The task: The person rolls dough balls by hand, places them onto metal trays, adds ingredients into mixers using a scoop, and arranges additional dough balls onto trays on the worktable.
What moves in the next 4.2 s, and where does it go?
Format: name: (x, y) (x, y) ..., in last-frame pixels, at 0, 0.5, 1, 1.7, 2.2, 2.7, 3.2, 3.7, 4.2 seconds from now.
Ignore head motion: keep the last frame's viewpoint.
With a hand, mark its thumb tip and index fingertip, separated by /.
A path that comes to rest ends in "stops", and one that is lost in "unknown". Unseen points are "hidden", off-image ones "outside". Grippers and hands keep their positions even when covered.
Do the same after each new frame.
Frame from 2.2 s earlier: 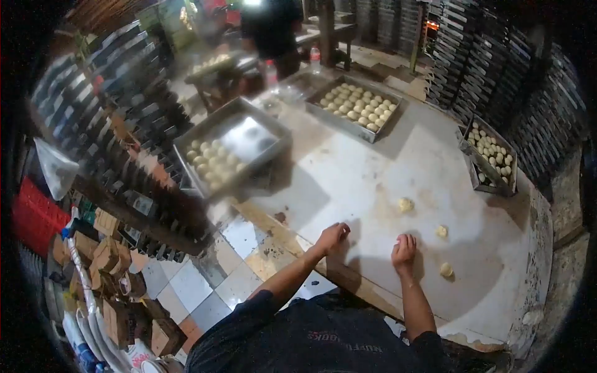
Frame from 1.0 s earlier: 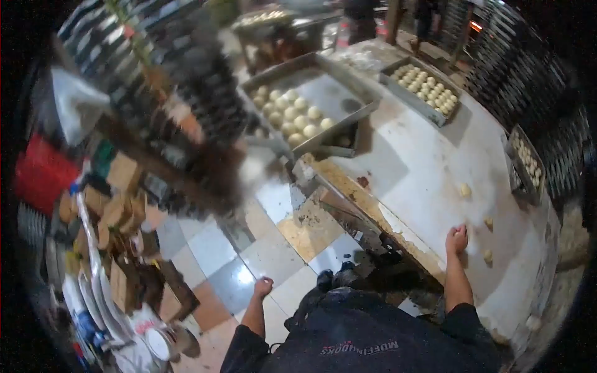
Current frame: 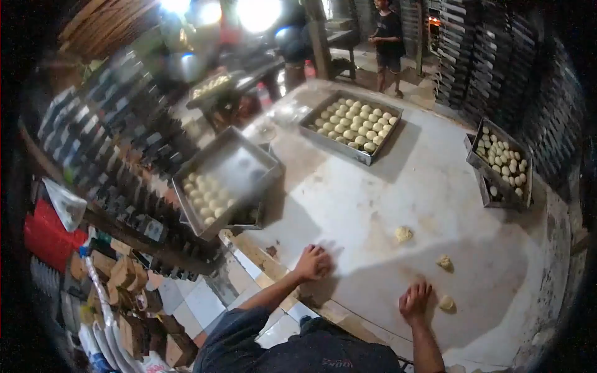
dough ball: (318, 261) (340, 247) (336, 239) (260, 234) (309, 252) (327, 247) (314, 238) (267, 254) (205, 172)
dough ball: (415, 300) (409, 279) (411, 269) (317, 244) (364, 272) (386, 277) (393, 272) (395, 280) (196, 164)
left hand: (329, 270)/(331, 259) (348, 252)/(349, 246) (342, 244)/(345, 237) (256, 244)/(269, 228) (308, 254)/(316, 244) (335, 252)/(336, 245) (324, 240)/(325, 232) (260, 262)/(276, 246) (204, 173)/(209, 166)
right hand: (403, 297)/(406, 295) (400, 273)/(404, 271) (407, 261)/(411, 260) (323, 235)/(320, 235) (366, 264)/(365, 263) (378, 276)/(381, 274) (387, 264)/(390, 262) (396, 271)/(394, 274) (196, 164)/(197, 155)

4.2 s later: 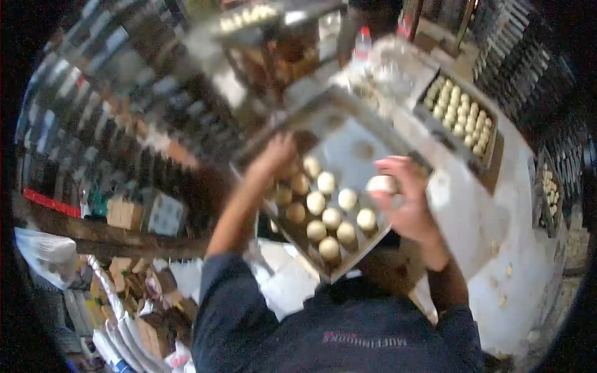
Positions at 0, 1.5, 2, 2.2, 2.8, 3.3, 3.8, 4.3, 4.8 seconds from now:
dough ball: (494, 247) (483, 262) (457, 274) (447, 276) (466, 278) (465, 268) (464, 254) (428, 284) (459, 300)
dough ball: (503, 301) (503, 301) (495, 298) (492, 303) (478, 296) (488, 291) (496, 280) (435, 289) (463, 300)
left hand: (283, 152)/(291, 139) (488, 262)/(487, 259) (463, 272)/(458, 271) (455, 274)/(450, 274) (473, 277)/(471, 273) (470, 268)/(471, 261) (468, 256)/(472, 251) (431, 289)/(442, 268) (465, 301)/(479, 287)
right hand: (379, 188)/(382, 168) (509, 303)/(508, 303) (495, 292)/(498, 291) (490, 297)/(493, 295) (479, 290)/(480, 290) (488, 285)/(491, 283) (495, 275)/(497, 273) (443, 285)/(429, 284) (465, 298)/(460, 300)

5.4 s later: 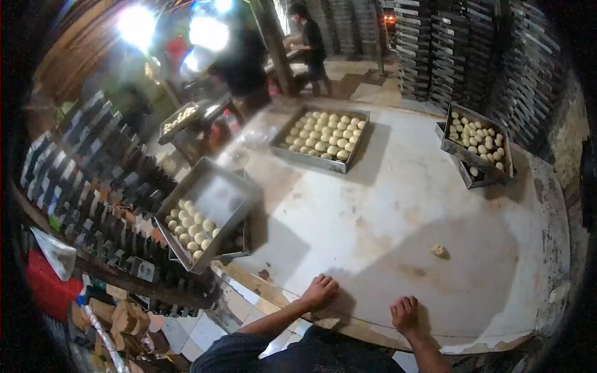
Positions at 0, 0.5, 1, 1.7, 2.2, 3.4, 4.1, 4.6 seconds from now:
dough ball: (324, 290) (333, 284) (331, 288) (213, 216) stops
dough ball: (404, 312) (405, 298) (396, 291) (261, 243) (204, 217) hidden hidden hidden
dough ball: (438, 250) (438, 250) (438, 250) (438, 250) (438, 250) (397, 280) (399, 280) (400, 275)
small dough scrap: hidden hidden hidden hidden hidden (397, 275) (341, 255) (341, 255)
left hand: (335, 294)/(335, 286) (346, 288)/(349, 281) (331, 289)/(340, 277) (208, 217)/(207, 200) (208, 225)/(205, 216) (396, 280)/(396, 278) (329, 278)/(322, 259) (329, 278)/(324, 257)
right hand: (392, 308)/(397, 306) (397, 295)/(400, 291) (392, 286)/(393, 283) (260, 241)/(257, 239) (413, 273)/(414, 272) (404, 269)/(408, 272) (387, 276)/(395, 273) (394, 265)/(396, 264)

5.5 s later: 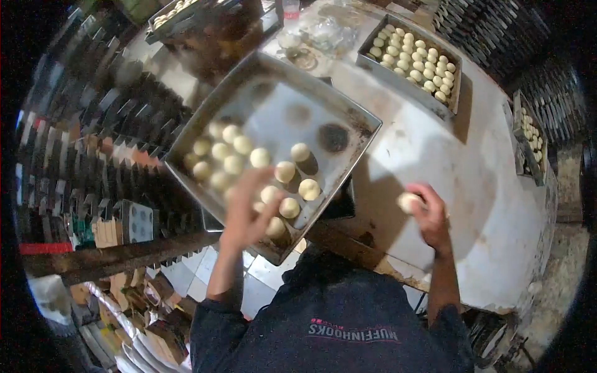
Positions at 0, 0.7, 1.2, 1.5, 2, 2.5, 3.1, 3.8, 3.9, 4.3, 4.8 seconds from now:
partly filled metal tray of dough balls: (272, 152) (273, 150) (383, 151) (482, 181) (479, 206) (486, 206) (486, 206) (467, 203) (467, 202) (464, 200) (482, 197)
full metal tray of dough balls: (336, 201) (336, 201) (336, 201) (336, 201) (336, 201) (275, 152) (282, 155) (299, 146) (299, 146) (299, 146) (268, 153)
full metal tray of dough balls: (411, 63) (411, 63) (411, 63) (411, 63) (411, 63) (411, 63) (411, 63) (422, 65) (426, 65) (442, 77) (448, 78)
dough ball: (409, 201) (315, 166) hidden hidden hidden hidden hidden hidden hidden hidden hidden
left hand: (278, 194)/(274, 169) (249, 233)/(242, 224) (340, 275)/(342, 269) (430, 238)/(426, 228) (445, 231)/(449, 214) (211, 203)/(193, 191) (236, 167)/(219, 143) (435, 101)/(422, 98) (436, 95)/(428, 96) (432, 121)/(414, 102) (212, 180)/(202, 179)
right hand: (413, 199)/(410, 188) (435, 211)/(447, 201) (472, 247)/(470, 226) (490, 242)/(489, 232) (474, 252)/(474, 250) (387, 210)/(395, 189) (400, 215)/(403, 206) (459, 260)/(463, 261) (458, 257)/(463, 257) (469, 256)/(471, 259) (440, 213)/(440, 209)

